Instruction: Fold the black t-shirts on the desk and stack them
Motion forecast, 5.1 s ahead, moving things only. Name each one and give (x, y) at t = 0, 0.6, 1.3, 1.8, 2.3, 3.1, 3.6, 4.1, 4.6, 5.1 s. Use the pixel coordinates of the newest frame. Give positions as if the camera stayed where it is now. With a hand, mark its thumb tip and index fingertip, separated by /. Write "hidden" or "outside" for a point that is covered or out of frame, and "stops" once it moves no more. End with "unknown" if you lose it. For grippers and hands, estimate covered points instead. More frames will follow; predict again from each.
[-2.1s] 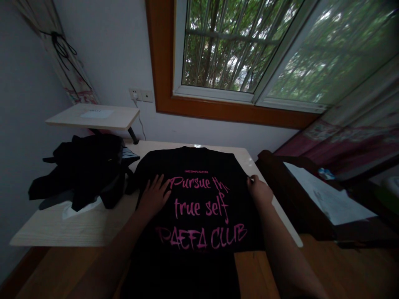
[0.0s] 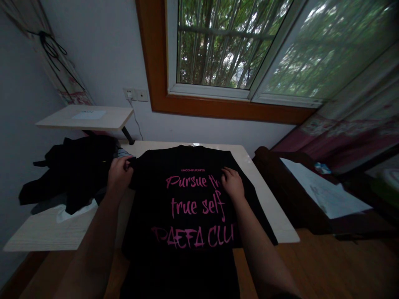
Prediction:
left hand: (129, 168)/(132, 157) (167, 186)/(177, 181) (138, 192)/(141, 179) (139, 194)/(142, 180) (141, 193)/(144, 183) (140, 193)/(145, 188) (139, 194)/(145, 188) (142, 193)/(146, 188) (156, 175)/(159, 169) (159, 163)/(158, 157)
right hand: (224, 175)/(221, 170) (224, 175)/(221, 170) (186, 182)/(185, 176) (174, 186)/(170, 185) (192, 170)/(190, 169) (160, 206)/(162, 199) (164, 206)/(159, 202) (202, 183)/(198, 178) (216, 183)/(212, 177) (216, 183)/(212, 178)

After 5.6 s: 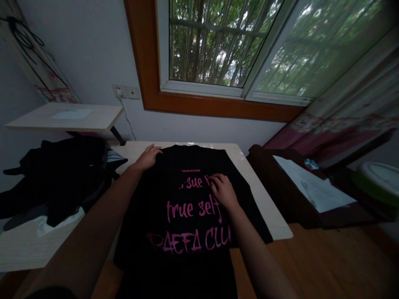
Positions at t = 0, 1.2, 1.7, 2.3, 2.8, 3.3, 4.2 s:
left hand: (155, 156)/(163, 152) (172, 165)/(168, 156) (166, 162)/(162, 154) (165, 161)/(164, 153) (151, 168)/(150, 159) (141, 178)/(138, 167) (135, 179)/(132, 181)
right hand: (213, 183)/(208, 178) (213, 183)/(209, 179) (214, 183)/(209, 179) (214, 184)/(209, 179) (214, 183)/(209, 180) (239, 179)/(237, 175) (237, 177)/(236, 172)

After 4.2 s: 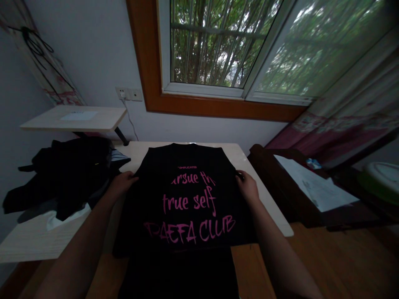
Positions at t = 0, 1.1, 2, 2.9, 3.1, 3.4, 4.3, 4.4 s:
black t-shirt with pink lettering: (186, 213) (176, 193) (177, 203) (178, 205) (178, 204) (177, 203) (175, 192) (175, 193)
left hand: (138, 178)/(135, 180) (134, 165)/(129, 163) (121, 198)/(120, 181) (140, 159)/(143, 156) (140, 160)/(143, 157) (138, 158)/(141, 154) (138, 161)/(140, 156) (136, 165)/(137, 161)
right hand: (237, 176)/(236, 171) (223, 167)/(227, 162) (234, 188)/(237, 176) (219, 162)/(218, 160) (219, 162)/(218, 161) (220, 160)/(218, 159) (218, 159)/(217, 154) (219, 163)/(218, 159)

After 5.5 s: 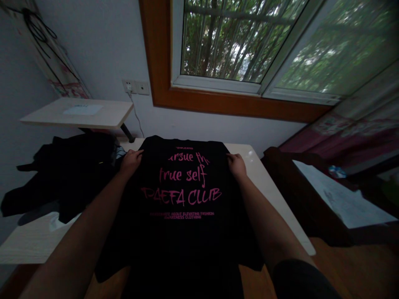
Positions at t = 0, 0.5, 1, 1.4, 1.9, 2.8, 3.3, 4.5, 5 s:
black t-shirt with pink lettering: (181, 185) (181, 184) (181, 177) (181, 177) (181, 177) (182, 179) stops
left hand: (141, 156)/(142, 151) (139, 157)/(141, 156) (141, 151)/(143, 150) (143, 158)/(148, 151) (151, 174)/(155, 165) (124, 199)/(127, 188) (115, 210)/(115, 199) (159, 192)/(158, 180) (148, 206)/(149, 192)
right hand: (229, 157)/(227, 154) (230, 163)/(228, 161) (229, 156)/(226, 155) (229, 160)/(226, 155) (224, 173)/(219, 165) (241, 192)/(241, 184) (249, 206)/(249, 197) (215, 190)/(214, 180) (236, 191)/(235, 182)

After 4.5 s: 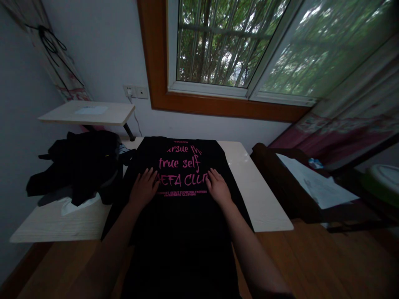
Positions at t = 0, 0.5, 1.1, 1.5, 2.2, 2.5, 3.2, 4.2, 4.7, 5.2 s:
left hand: (158, 182)/(157, 172) (149, 194)/(149, 182) (163, 201)/(164, 188) (177, 197)/(178, 185) (151, 185)/(150, 174) (149, 186)/(150, 176) (148, 186)/(151, 178) (146, 186)/(148, 183) (140, 172)/(141, 166) (144, 156)/(142, 150)
right hand: (208, 179)/(207, 171) (227, 181)/(225, 173) (233, 178)/(230, 171) (203, 180)/(201, 171) (213, 179)/(212, 171) (214, 179)/(212, 172) (212, 181)/(208, 176) (212, 181)/(209, 182) (221, 169)/(221, 162) (216, 159)/(218, 152)

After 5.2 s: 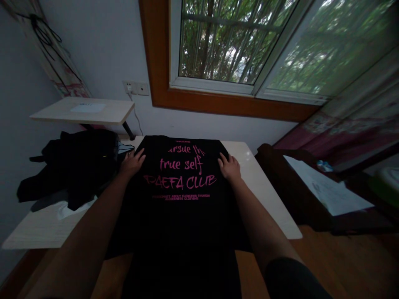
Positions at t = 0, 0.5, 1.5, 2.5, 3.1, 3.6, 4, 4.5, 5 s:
left hand: (144, 157)/(142, 150) (144, 154)/(144, 149) (142, 154)/(143, 149) (141, 156)/(140, 148) (130, 182)/(130, 171) (131, 192)/(135, 183) (172, 191)/(173, 179) (149, 194)/(150, 181) (137, 194)/(139, 183)
right hand: (220, 160)/(222, 154) (222, 157)/(223, 152) (224, 156)/(223, 152) (224, 157)/(228, 151) (236, 181)/(239, 175) (242, 184)/(242, 176) (188, 189)/(188, 175) (227, 188)/(225, 179) (236, 188)/(233, 179)

